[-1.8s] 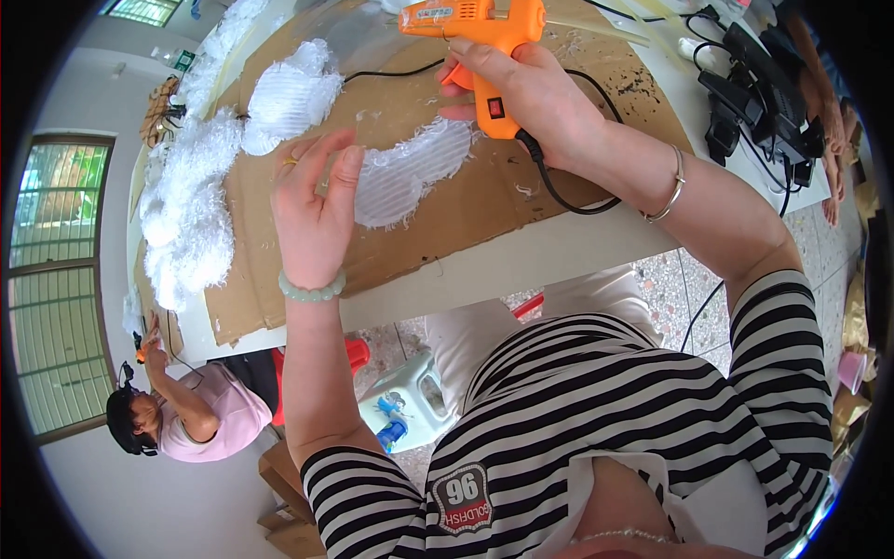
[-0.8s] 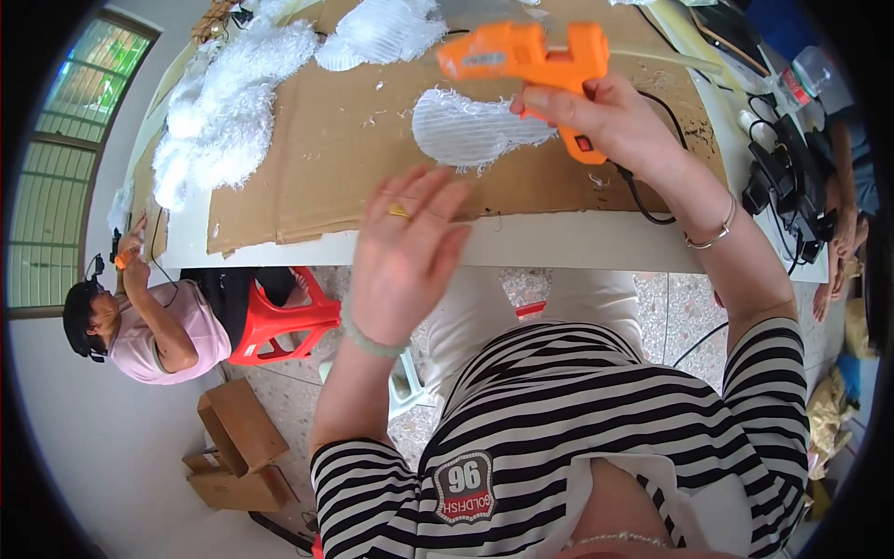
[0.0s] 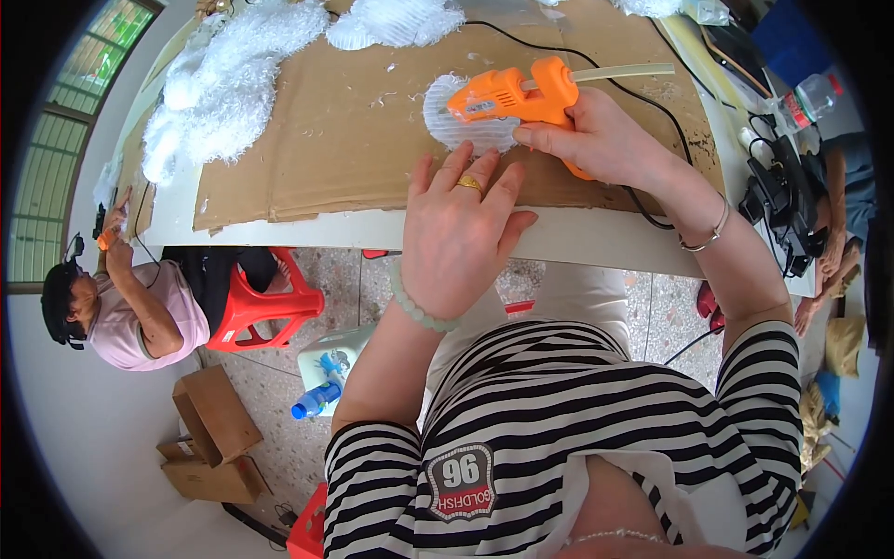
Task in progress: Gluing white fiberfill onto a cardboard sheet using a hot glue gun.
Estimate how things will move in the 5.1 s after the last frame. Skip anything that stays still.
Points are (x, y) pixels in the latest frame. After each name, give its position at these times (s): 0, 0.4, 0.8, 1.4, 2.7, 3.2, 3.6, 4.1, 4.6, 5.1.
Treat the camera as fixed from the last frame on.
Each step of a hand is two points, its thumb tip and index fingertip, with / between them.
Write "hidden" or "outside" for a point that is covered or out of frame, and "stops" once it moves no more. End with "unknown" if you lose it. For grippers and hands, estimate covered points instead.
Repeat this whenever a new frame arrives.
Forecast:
orange hot glue gun: (528, 102) (524, 100) (523, 89) (527, 102) (518, 80) (560, 58) (559, 63) (553, 66) stops
right hand: (524, 138)/(525, 126) (521, 135)/(519, 120) (513, 116)/(517, 110) (524, 136)/(539, 128) (510, 113)/(543, 122) (542, 60)/(519, 79) (541, 64)/(518, 85) (536, 67)/(513, 90) (535, 67)/(512, 86) (531, 69)/(509, 81)

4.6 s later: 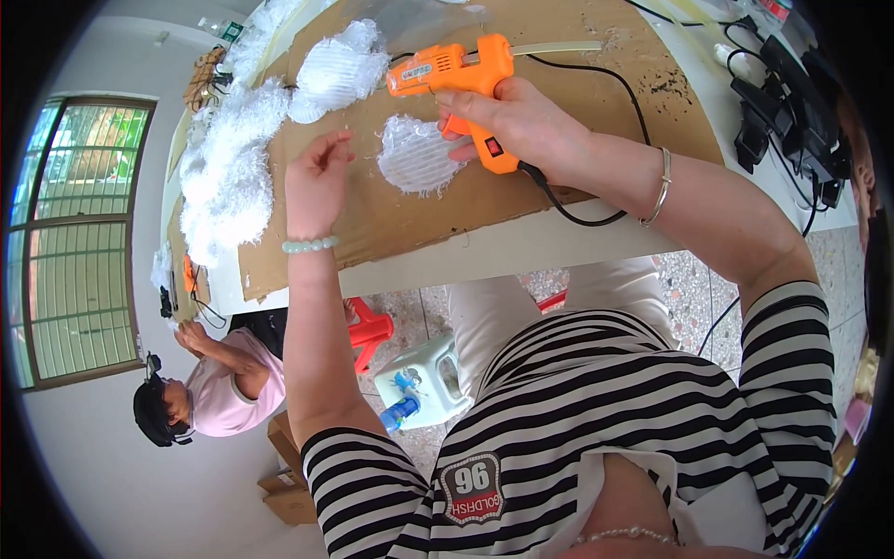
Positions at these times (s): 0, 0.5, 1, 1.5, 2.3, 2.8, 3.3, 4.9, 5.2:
orange hot glue gun: (465, 78) (464, 80) (462, 80) (461, 80) (458, 82) (456, 84) (458, 85) (463, 73) (480, 60)
left hand: (343, 144)/(348, 135) (379, 166)/(377, 159) (393, 178)/(397, 172) (375, 208)/(386, 189) (389, 191)/(384, 182) (374, 210)/(361, 193) (385, 190)/(384, 185) (366, 137)/(373, 119) (301, 174)/(324, 181)
right hand: (440, 91)/(440, 111) (436, 96)/(438, 106) (437, 99)/(431, 109) (437, 101)/(431, 110) (434, 103)/(433, 114) (429, 110)/(429, 118) (436, 112)/(436, 119) (440, 95)/(434, 108) (457, 67)/(448, 94)

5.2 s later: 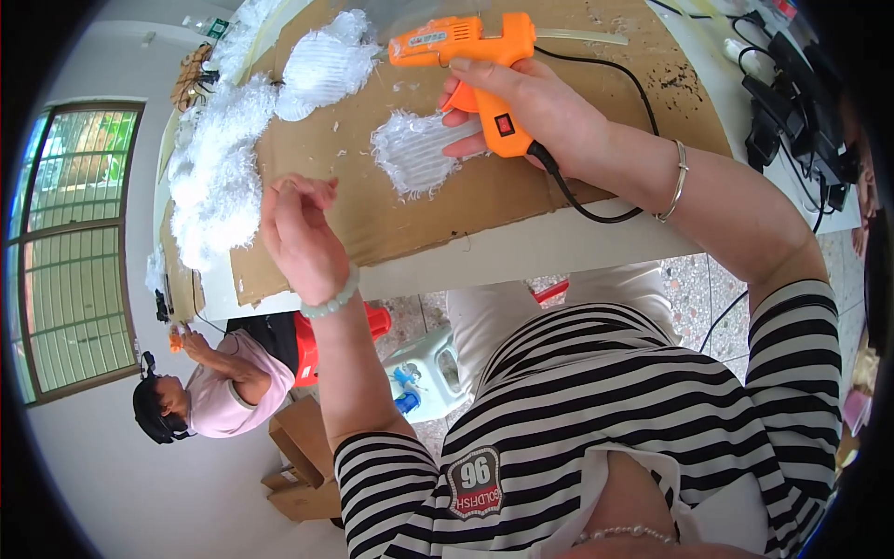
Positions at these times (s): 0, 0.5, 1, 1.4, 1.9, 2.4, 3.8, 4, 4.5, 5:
orange hot glue gun: (478, 53) (482, 42) (506, 28) (512, 27) (553, 15) (506, 106) (484, 125) (484, 121) (516, 108) (530, 92)
left hand: (288, 180)/(312, 186) (336, 211)/(362, 223) (343, 269)/(344, 266) (344, 280)/(358, 281) (363, 250)/(370, 240) (349, 226)/(349, 207) (391, 197)/(404, 166) stops
right hand: (453, 61)/(443, 89) (465, 49)/(454, 81) (475, 25)/(464, 53) (480, 4)/(465, 29) outside (519, 143)/(515, 135) (490, 162)/(529, 157) (488, 158)/(525, 154) (524, 143)/(534, 130) (539, 130)/(546, 111)

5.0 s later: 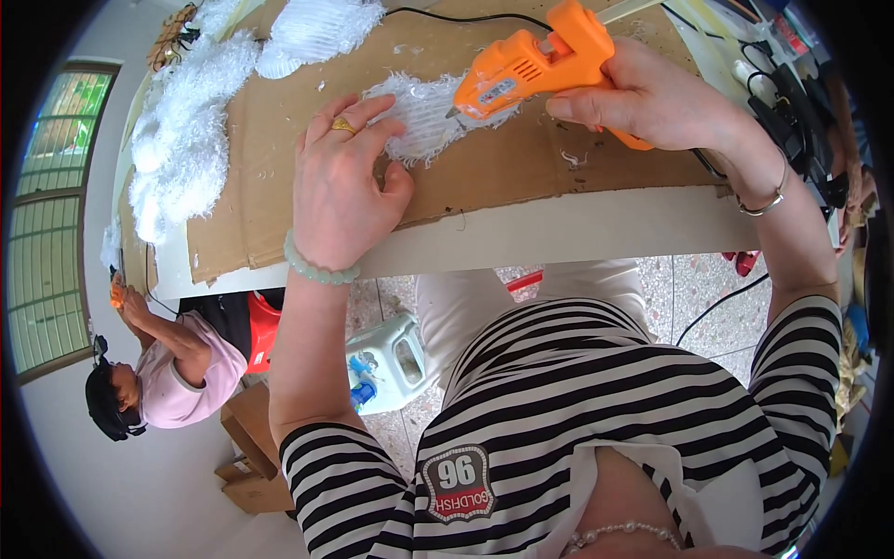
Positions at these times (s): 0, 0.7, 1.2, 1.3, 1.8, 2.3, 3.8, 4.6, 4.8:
orange hot glue gun: (548, 71) (533, 77) (489, 97) (481, 97) outside outside (509, 8) (499, 16) (497, 15)
left hand: (382, 163)/(394, 132) (400, 160)/(394, 129) (401, 161)/(394, 128) (401, 160)/(395, 127) (417, 167)/(393, 127) (389, 166)/(346, 120) (422, 156)/(391, 103) (396, 137)/(397, 126) (359, 95)/(350, 81)
right hand: (555, 109)/(558, 93) (541, 113)/(540, 93) (502, 135)/(504, 114) (495, 136)/(500, 114) (572, 11)/(560, 41) outside/(477, 29) (483, 15)/(469, 41) (474, 23)/(450, 25) (470, 26)/(445, 24)

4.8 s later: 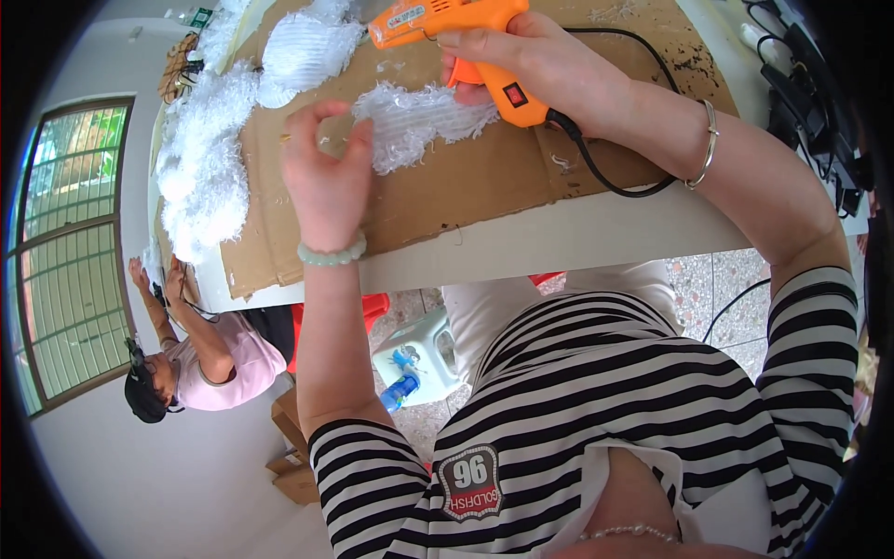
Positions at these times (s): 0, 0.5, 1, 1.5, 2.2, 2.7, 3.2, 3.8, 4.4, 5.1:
orange hot glue gun: (469, 21) (467, 21) (468, 21) (467, 22) (468, 25) (465, 24) (473, 7) (617, 48) (603, 42) (545, 3)
left hand: (355, 122)/(343, 110) (429, 222)/(389, 184) (385, 187)/(349, 145) (355, 125)/(339, 105) (363, 130)/(367, 122) (291, 127)/(308, 109) (330, 131)/(332, 117) (723, 466)/(735, 485) (632, 524)/(642, 529) (393, 247)/(419, 265)
right hand: (442, 40)/(421, 40) (444, 38)/(425, 43) (449, 36)/(439, 55) (450, 38)/(440, 55) (444, 45)/(444, 63) (442, 49)/(439, 66) (451, 30)/(436, 44) outside outside outside/(508, 10)

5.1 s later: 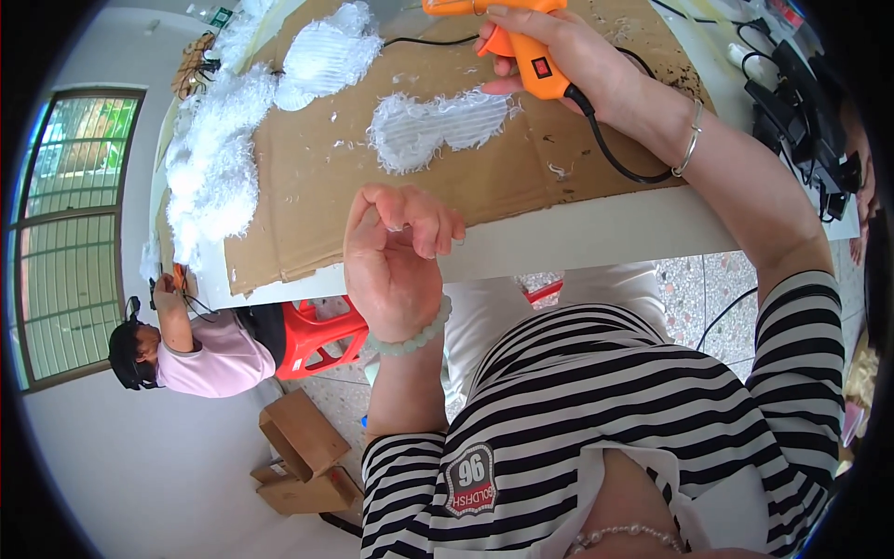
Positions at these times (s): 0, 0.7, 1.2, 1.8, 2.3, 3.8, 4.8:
orange hot glue gun: (514, 17) (501, 17) (501, 15) (526, 11) (563, 68) (556, 76) (560, 78)
left hand: (374, 210)/(396, 228) (404, 205)/(429, 210) (411, 212)/(412, 198) (351, 193)/(359, 180) (376, 116)/(392, 115) (415, 142)/(436, 128) (422, 148)/(442, 129)
right hand: (492, 4)/(484, 24) (480, 20)/(468, 33) (476, 26)/(470, 40) (520, 28)/(508, 40) (561, 103)/(557, 94) (554, 109)/(561, 102) (564, 116)/(572, 99)

